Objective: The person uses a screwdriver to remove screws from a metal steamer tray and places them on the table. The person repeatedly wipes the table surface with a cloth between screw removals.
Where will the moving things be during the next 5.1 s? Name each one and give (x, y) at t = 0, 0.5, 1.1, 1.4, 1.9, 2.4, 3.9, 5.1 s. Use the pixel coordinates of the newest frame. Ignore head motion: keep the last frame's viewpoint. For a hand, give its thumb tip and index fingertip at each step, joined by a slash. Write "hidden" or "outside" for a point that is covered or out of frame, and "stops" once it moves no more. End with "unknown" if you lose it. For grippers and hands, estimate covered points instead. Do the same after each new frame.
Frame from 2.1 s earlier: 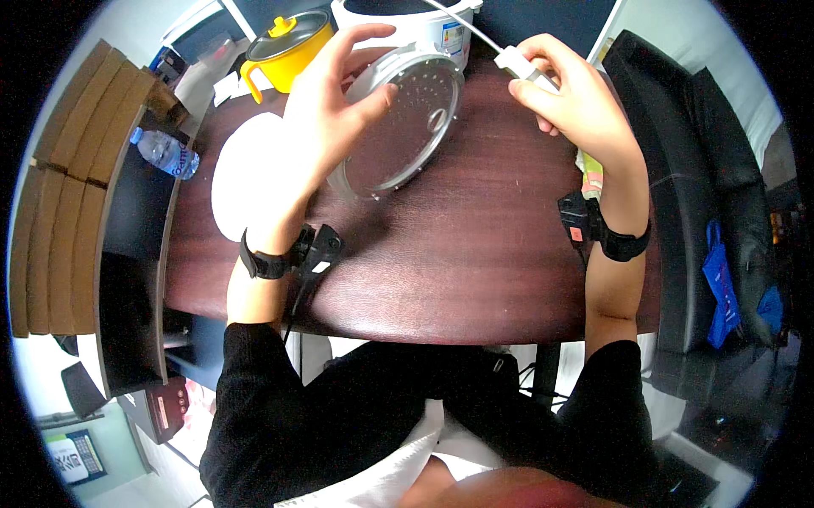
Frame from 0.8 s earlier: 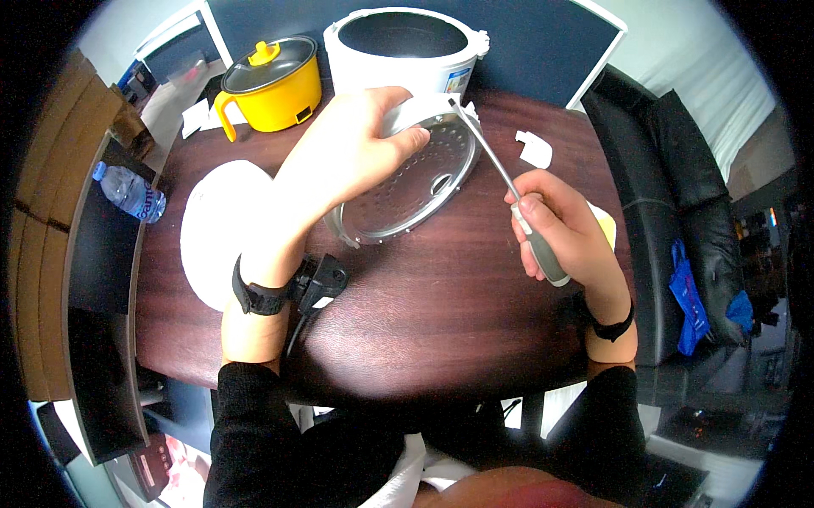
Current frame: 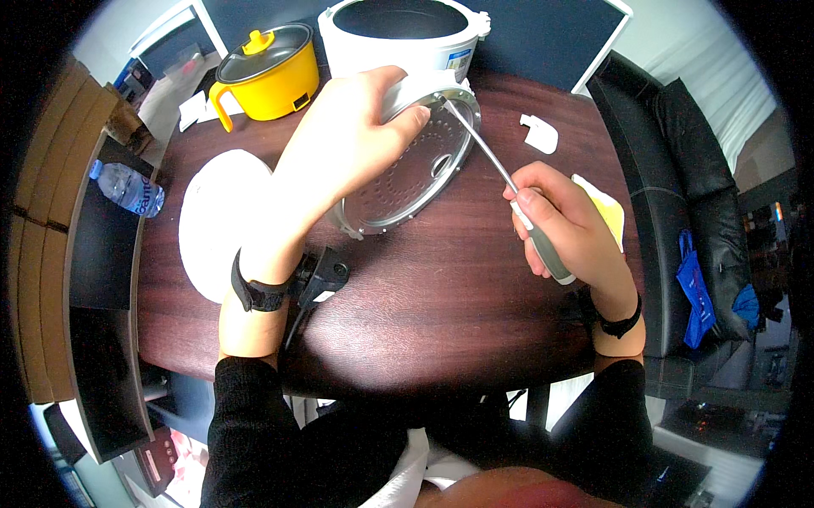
gray and white screwdriver: (520, 208) (514, 205) (521, 179) (525, 186) (508, 200) (516, 201) (510, 180) (509, 197)
right hand: (520, 190)/(508, 201) (512, 191)/(501, 203) (515, 194)/(513, 163) (517, 191)/(511, 173) (499, 196)/(479, 188) (515, 184)/(487, 194) (508, 187)/(493, 182) (509, 191)/(488, 205)

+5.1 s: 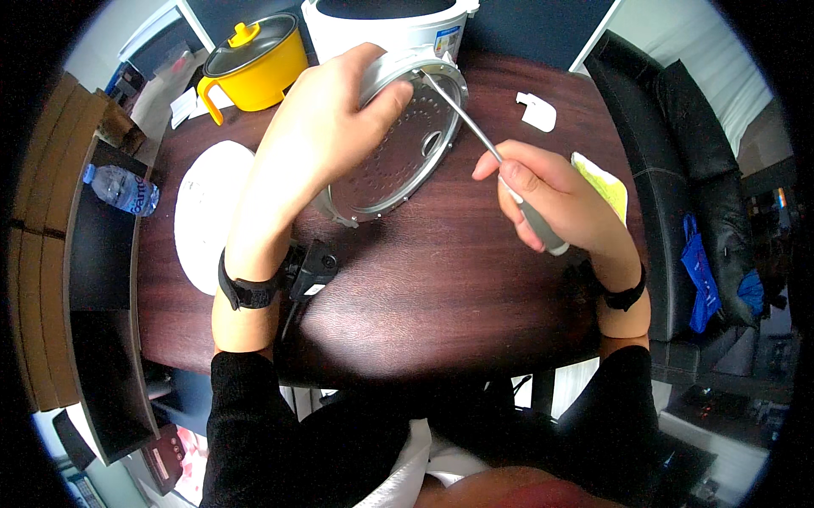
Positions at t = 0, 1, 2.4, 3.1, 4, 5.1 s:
round perforated metal tray with white rim: (397, 140) (412, 120) (407, 123) (401, 140) (403, 103) (389, 98)
gray and white screwdriver: (504, 174) (501, 161) (503, 166) (538, 143) (503, 154) (500, 133)
left hand: (404, 87)/(378, 61) (409, 87)/(384, 54) (407, 72)/(388, 50) (414, 94)/(385, 55) (397, 55)/(366, 36) (385, 49)/(351, 30)
right hand: (502, 167)/(482, 183) (493, 179)/(497, 182) (500, 197)/(483, 156) (543, 158)/(547, 128) (536, 167)/(489, 142) (535, 161)/(501, 152)

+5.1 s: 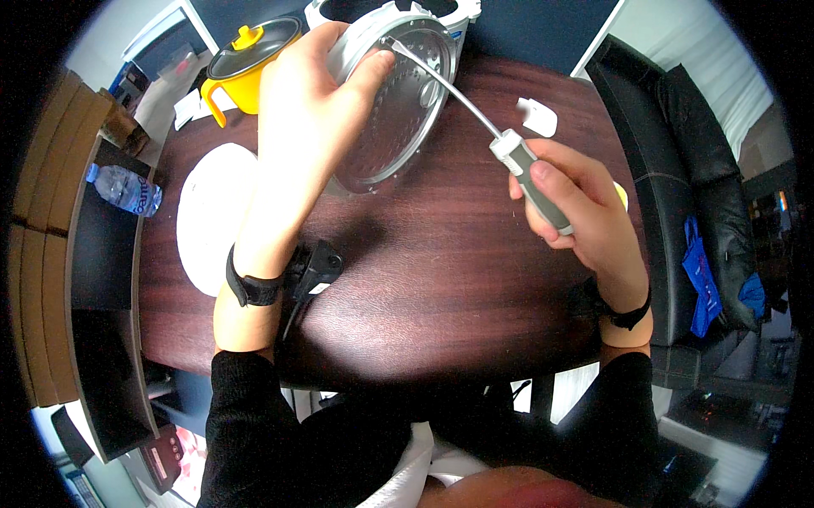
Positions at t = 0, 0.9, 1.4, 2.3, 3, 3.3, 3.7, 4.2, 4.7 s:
round perforated metal tray with white rim: (392, 104) (401, 95) (395, 105) (388, 111) (395, 98) (392, 119) (405, 92) (394, 125) (408, 93)
gray and white screwdriver: (501, 138) (498, 141) (525, 106) (522, 108) (505, 132) (532, 111) (499, 145) (544, 121) (501, 155)
left hand: (387, 55)/(354, 36) (395, 53)/(361, 37) (394, 60)/(359, 35) (390, 65)/(356, 35) (391, 58)/(357, 32) (397, 72)/(367, 44) (396, 50)/(356, 27) (402, 84)/(365, 39) (404, 58)/(365, 38)
right hand: (535, 167)/(502, 158) (518, 174)/(499, 184) (548, 145)/(554, 101) (541, 147)/(554, 110) (513, 168)/(520, 150) (551, 139)/(561, 108) (515, 173)/(500, 198) (562, 149)/(573, 119) (515, 180)/(509, 212)

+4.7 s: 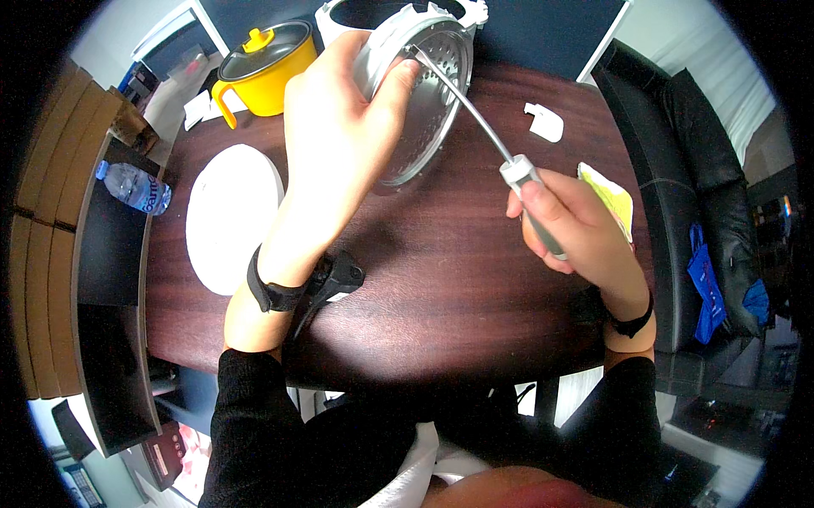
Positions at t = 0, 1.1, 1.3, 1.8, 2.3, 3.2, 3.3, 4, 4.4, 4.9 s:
gray and white screwdriver: (509, 160) (511, 155) (513, 154) (525, 130) (517, 134) (500, 171) (502, 169) (517, 153) (515, 157) (514, 159)
left hand: (415, 64)/(377, 44) (411, 56)/(378, 35) (416, 63)/(379, 37) (407, 66)/(374, 44) (411, 61)/(363, 30) (409, 63)/(376, 41) stops
right hand: (522, 184)/(516, 215) (529, 179)/(520, 215) (518, 189)/(527, 207) (534, 164)/(536, 157) (516, 167)/(532, 164) (509, 191)/(501, 237) (508, 194)/(510, 228) (535, 172)/(532, 215) (540, 175)/(528, 224) (539, 173)/(526, 225)

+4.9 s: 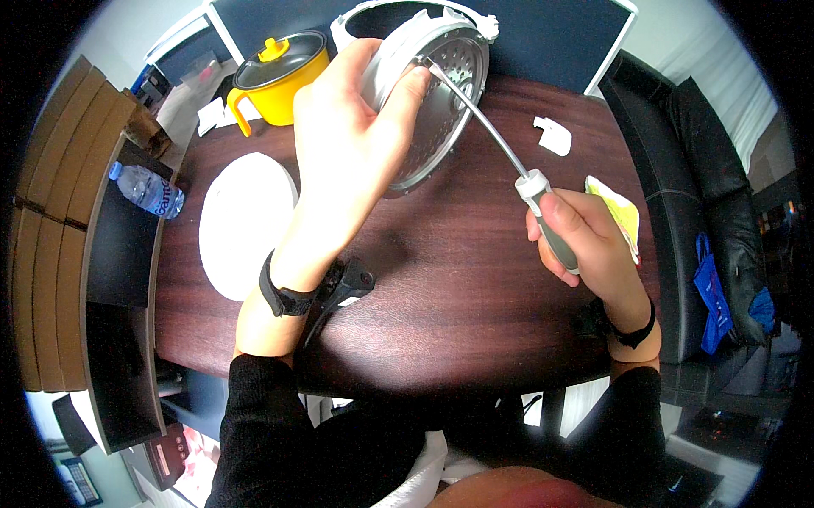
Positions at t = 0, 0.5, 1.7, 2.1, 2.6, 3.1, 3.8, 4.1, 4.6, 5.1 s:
round perforated metal tray with white rim: (431, 102) (430, 101) (427, 112) (428, 109) (429, 109) (425, 134) (426, 111) (426, 113) (424, 145) (423, 124)
gray and white screwdriver: (524, 174) (525, 172) (579, 131) (542, 165) (537, 163) (561, 132) (532, 162) (530, 162) (562, 133) (541, 163)
small metal screw: (421, 58) (421, 58) hidden (423, 63) (424, 64) (432, 85) (420, 59) (419, 59) (433, 93) (422, 69)
left hand: (425, 71)/(395, 53) (428, 76)/(392, 54) (426, 84)/(394, 59) (426, 80)/(389, 56) (426, 80)/(391, 56) (430, 93)/(401, 67) (423, 71)/(390, 50) (420, 74)/(391, 53) (433, 102)/(403, 76) (420, 84)/(390, 60)
right hand: (547, 188)/(534, 238) (545, 193)/(538, 239) (577, 165)/(587, 153) (568, 181)/(550, 219) (560, 180)/(549, 219) (575, 158)/(591, 132) (558, 178)/(540, 220) (544, 183)/(538, 216) (579, 152)/(593, 127) (552, 181)/(546, 212)

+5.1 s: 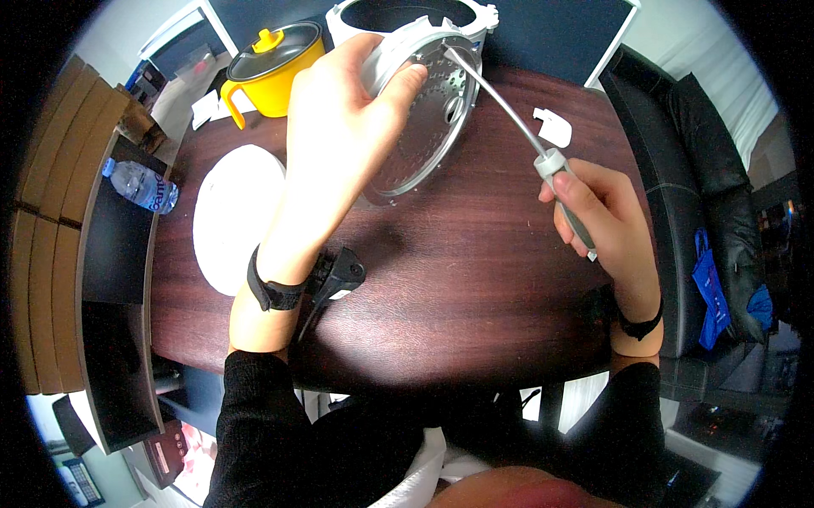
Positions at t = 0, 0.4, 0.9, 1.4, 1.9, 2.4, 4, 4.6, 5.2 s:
round perforated metal tray with white rim: (421, 113) (422, 113) (418, 135) (415, 126) (395, 115) (405, 131) (353, 150) (347, 160) (419, 123)
gray and white screwdriver: (543, 154) (525, 160) (562, 125) (548, 143) (521, 185) (487, 214) stops
small metal screw: (420, 57) (425, 58) (431, 87) (416, 64) hidden hidden hidden (546, 177) hidden
left hand: (418, 72)/(387, 47) (422, 73)/(391, 52) (430, 98)/(396, 57) (420, 78)/(386, 49) (398, 68)/(368, 45) (408, 79)/(387, 59) (379, 81)/(341, 49) (365, 87)/(313, 50) (397, 73)/(378, 56)
right hand: (554, 172)/(547, 205) (529, 190)/(535, 201) (583, 146)/(594, 118) (556, 164)/(553, 187) (522, 190)/(542, 217) (501, 181)/(521, 178) (532, 189)/(545, 197) (547, 172)/(559, 186) (508, 108)/(502, 95)

